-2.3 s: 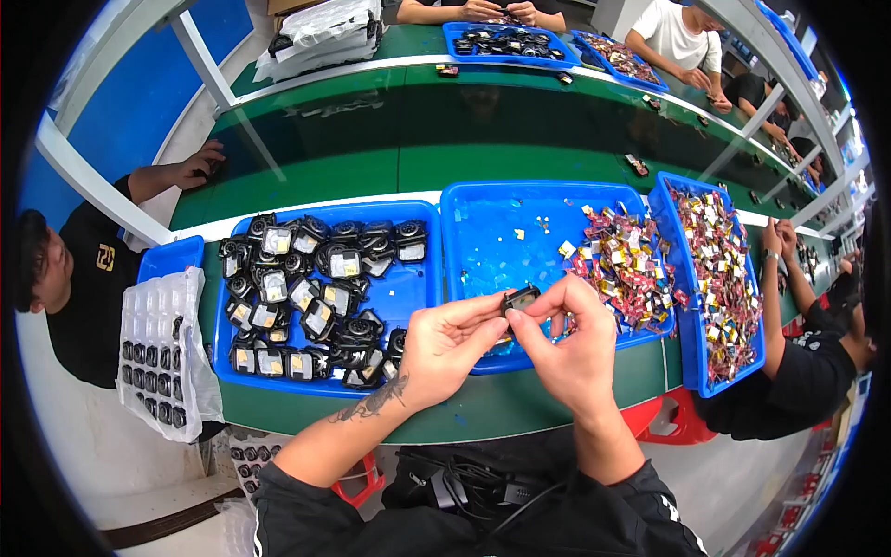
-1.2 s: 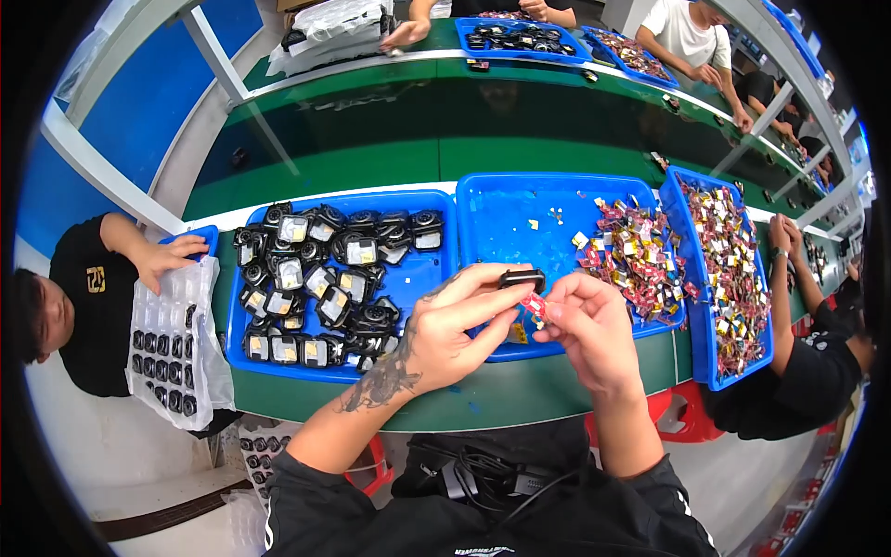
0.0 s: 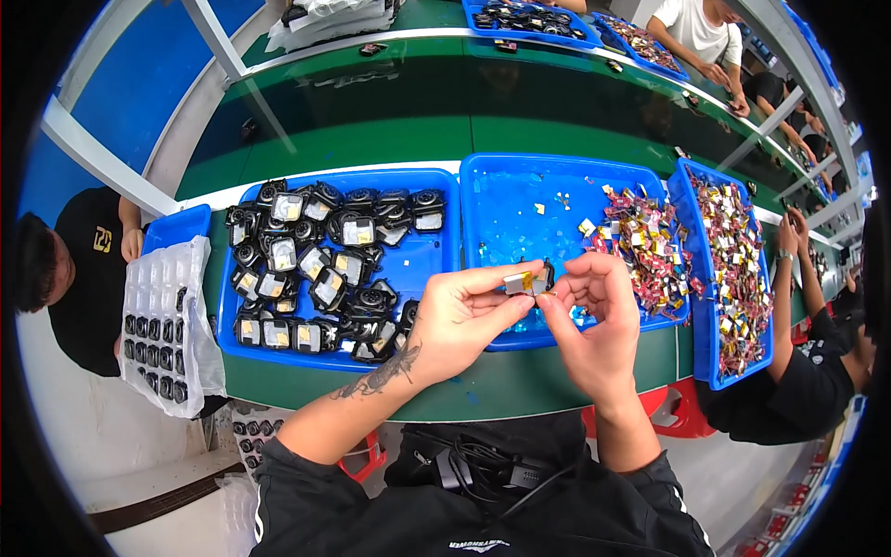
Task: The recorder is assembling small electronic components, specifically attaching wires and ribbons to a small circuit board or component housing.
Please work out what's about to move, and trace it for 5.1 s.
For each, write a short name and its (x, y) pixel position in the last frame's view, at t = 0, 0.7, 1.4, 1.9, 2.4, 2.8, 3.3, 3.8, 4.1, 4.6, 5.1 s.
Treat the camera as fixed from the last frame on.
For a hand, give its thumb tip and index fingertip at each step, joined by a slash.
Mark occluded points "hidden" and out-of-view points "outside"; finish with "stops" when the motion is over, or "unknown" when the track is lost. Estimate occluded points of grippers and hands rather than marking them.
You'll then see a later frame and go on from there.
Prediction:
black plastic watch housing: (535, 278) (446, 271) (529, 136) (549, 127) stops
red circuit board with battery: (526, 284) (431, 274) (519, 130) (541, 123) stops
black plastic watch housing: hidden hidden (345, 264) (483, 236) (500, 257) (502, 269) (500, 275) (510, 299) (492, 262) (521, 279) (526, 288)
red circuit board with battery: hidden hidden hidden (602, 229) (563, 272) (539, 283) (537, 287) (526, 328) (549, 299) (525, 322) (514, 316)
left hand: (526, 303)/(535, 265) (519, 285)/(507, 242) (360, 260)/(343, 254) (491, 229)/(491, 221) (534, 288)/(540, 268) (533, 295)/(531, 284) (527, 295)/(529, 286) (537, 308)/(537, 311) (501, 275)/(498, 234) (523, 300)/(527, 259) (519, 284)/(532, 261)
right hand: (545, 296)/(570, 267) (528, 290)/(541, 248) (540, 139)/(551, 126) (608, 228)/(608, 218) (570, 266)/(577, 256) (542, 278)/(550, 273) (549, 284)/(555, 284) (549, 297)/(540, 278) (566, 298)/(563, 287) (529, 297)/(531, 284) (542, 295)/(541, 279)

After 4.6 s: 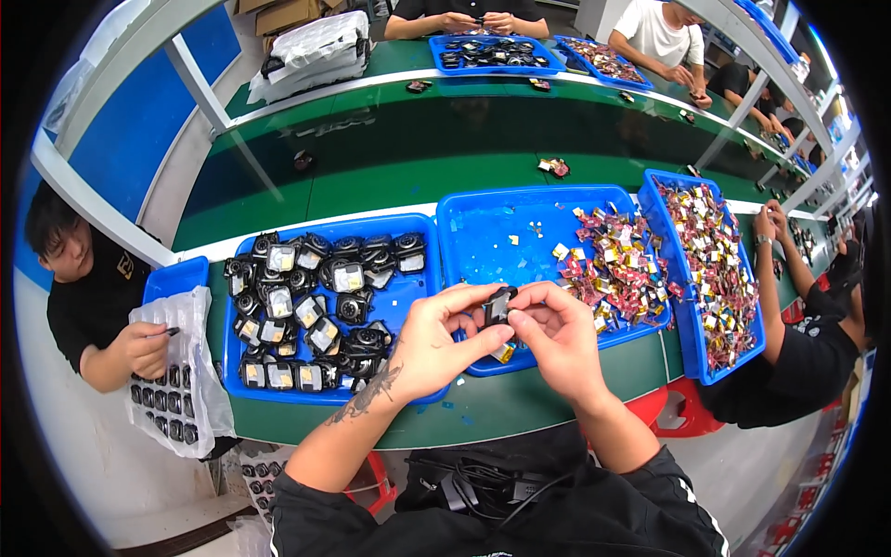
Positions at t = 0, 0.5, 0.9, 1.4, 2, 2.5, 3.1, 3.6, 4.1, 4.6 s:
black plastic watch housing: (498, 308) (502, 317) (515, 309) (516, 308) (525, 318) (504, 299) (507, 328) (512, 325) (515, 319) (505, 315)
red circuit board with battery: (507, 347) (494, 345) (516, 343) (519, 345) (524, 364) (522, 334) (532, 346) (527, 343) (518, 329) (510, 331)
left hand: (502, 327)/(502, 289) (496, 313)/(507, 291) (506, 331)/(517, 293) (506, 334)/(516, 296) (507, 327)/(520, 296) (500, 327)/(515, 300) (511, 349)/(516, 337) (519, 351)/(528, 331) (516, 342)/(528, 309) (512, 333)/(507, 299)
right hand: (508, 323)/(509, 312) (519, 320)/(516, 306) (525, 325)/(529, 318) (521, 326)/(527, 323) (528, 322)/(547, 305) (534, 341)/(535, 319) (551, 348)/(556, 326) (537, 348)/(544, 318) (535, 333)/(551, 295) (521, 327)/(533, 286)

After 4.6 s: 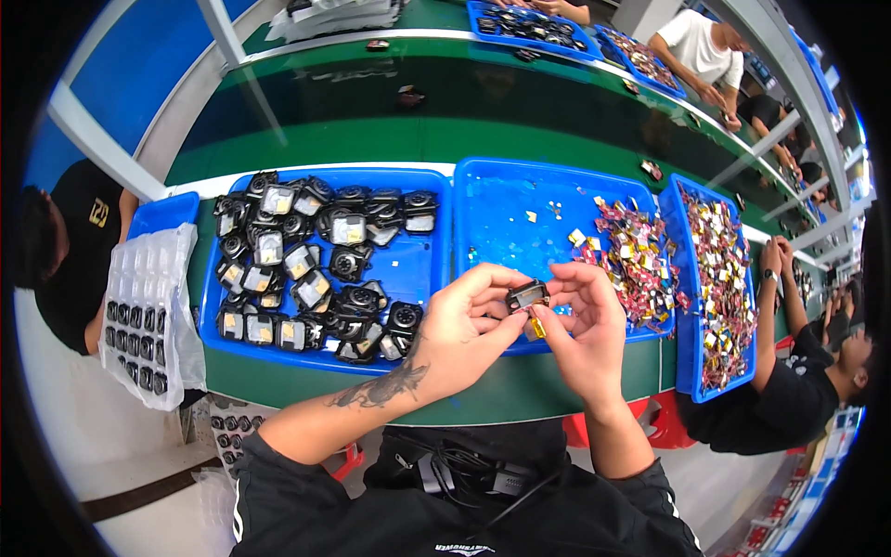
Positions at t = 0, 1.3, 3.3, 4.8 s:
black plastic watch housing: (526, 295) (589, 149) stops
red circuit board with battery: (533, 315) (667, 178) stops
black plastic watch housing: hidden (484, 271) (509, 302) (499, 273)
red circuit board with battery: hidden (603, 206) (547, 330) (542, 314)
left hand: (526, 316)/(526, 278) (496, 266)/(493, 251) (527, 336)/(537, 320) (508, 293)/(521, 255)
right hand: (534, 311)/(555, 270) (599, 216)/(610, 217) (542, 312)/(544, 326) (561, 306)/(564, 289)

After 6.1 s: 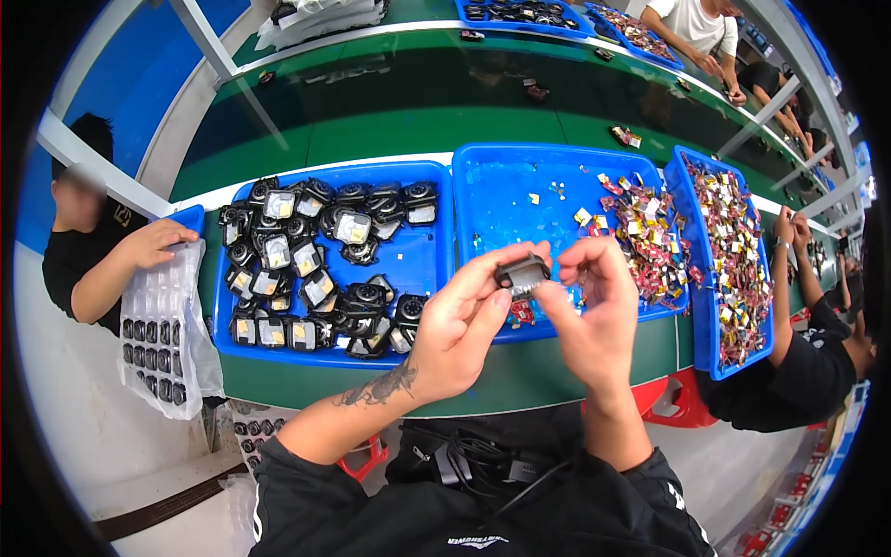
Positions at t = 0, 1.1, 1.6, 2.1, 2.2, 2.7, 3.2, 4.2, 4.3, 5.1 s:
black plastic watch housing: (522, 274) (543, 300) (529, 292) (529, 296) (530, 294) (510, 131) (545, 108) stops
red circuit board with battery: (522, 311) (556, 321) (535, 313) (538, 317) (542, 310) (503, 128) (553, 104) stops
black plastic watch housing: hidden hidden hidden hidden hidden hidden (412, 217) (479, 251) (485, 255) (493, 276)
red circuit board with battery: hidden hidden hidden hidden hidden hidden hidden (563, 277) (555, 282) (538, 312)
left hand: (506, 292)/(521, 242) (525, 310)/(540, 277) (524, 308)/(539, 265) (528, 312)/(540, 267) (527, 312)/(540, 267) (380, 220)/(371, 193) (418, 221)/(419, 203) (517, 290)/(522, 256) (525, 300)/(529, 267) (521, 318)/(525, 301)
right hand: (533, 285)/(556, 265) (542, 311)/(562, 280) (539, 302)/(567, 279) (545, 307)/(571, 269) (539, 304)/(568, 265) (525, 146)/(535, 116) (576, 113)/(576, 108) (576, 259)/(577, 244) (568, 274)/(570, 259) (541, 299)/(533, 308)

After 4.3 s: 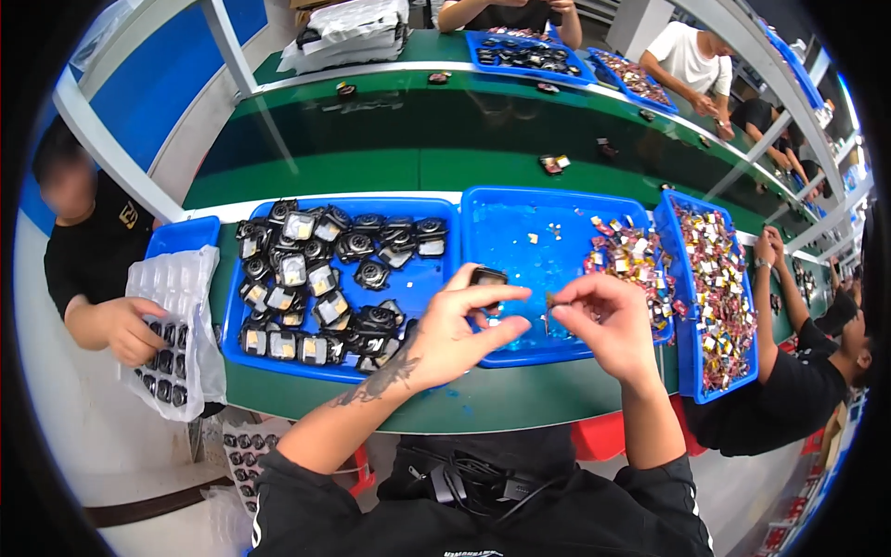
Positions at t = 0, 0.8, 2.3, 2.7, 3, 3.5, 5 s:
black plastic watch housing: (487, 287) (494, 304) (504, 284) (510, 284) (508, 280) (509, 282) (513, 311)
red circuit board with battery: (548, 312) (533, 337) (507, 330) (513, 319) (515, 320) (515, 319) (529, 326)
left hand: (522, 327)/(525, 299) (517, 342)/(521, 328) (503, 312)/(507, 268) (501, 309)/(511, 269) (499, 306)/(507, 267) (500, 311)/(510, 270) (504, 332)/(516, 321)
right hand: (561, 305)/(562, 292) (536, 325)/(528, 334) (516, 306)/(513, 291) (522, 301)/(525, 296) (520, 303)/(521, 295) (517, 299)/(518, 291) (542, 335)/(546, 324)

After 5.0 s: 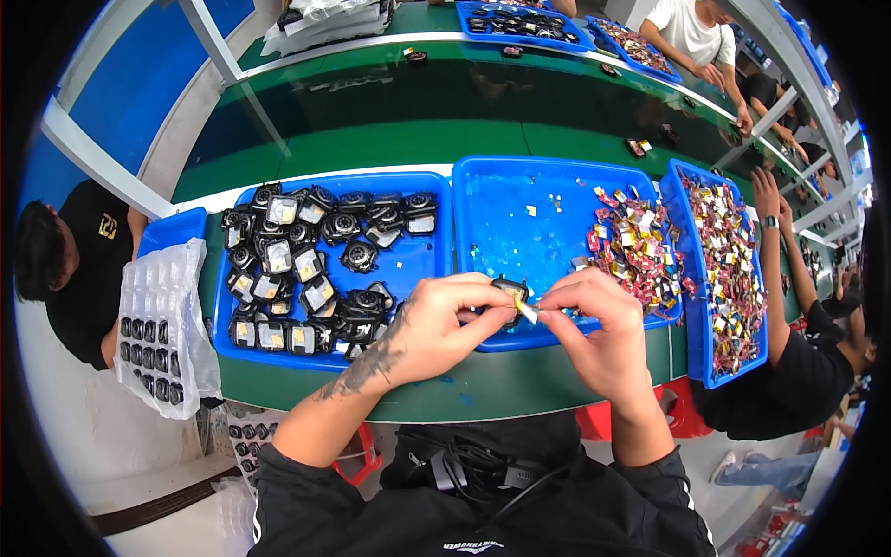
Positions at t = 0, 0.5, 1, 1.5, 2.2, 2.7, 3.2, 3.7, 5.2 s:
black plastic watch housing: (510, 294) (507, 279) (510, 282) (496, 269) (541, 130) (567, 135) stops
red circuit board with battery: (528, 311) (525, 284) (527, 288) (514, 270) (536, 120) (565, 125) stops
black plastic watch housing: hidden hidden hidden hidden (381, 236) (483, 273) (460, 263) (506, 291) (470, 289)
red circuit board with battery: hidden hidden hidden hidden hidden hidden (648, 230) (512, 337) (492, 288)
left hand: (502, 314)/(515, 302) (507, 307)/(519, 276) (508, 306)/(522, 271) (491, 279)/(483, 238) (383, 254)/(374, 233) (493, 292)/(489, 229) (476, 266)/(470, 230) (532, 345)/(538, 318) (473, 255)/(496, 263)
right hand: (544, 318)/(548, 306) (522, 307)/(551, 272) (525, 305)/(556, 270) (521, 275)/(542, 227) (525, 129)/(537, 115) (516, 254)/(497, 266) (652, 231)/(655, 224) (554, 328)/(561, 320) (556, 294)/(552, 267)

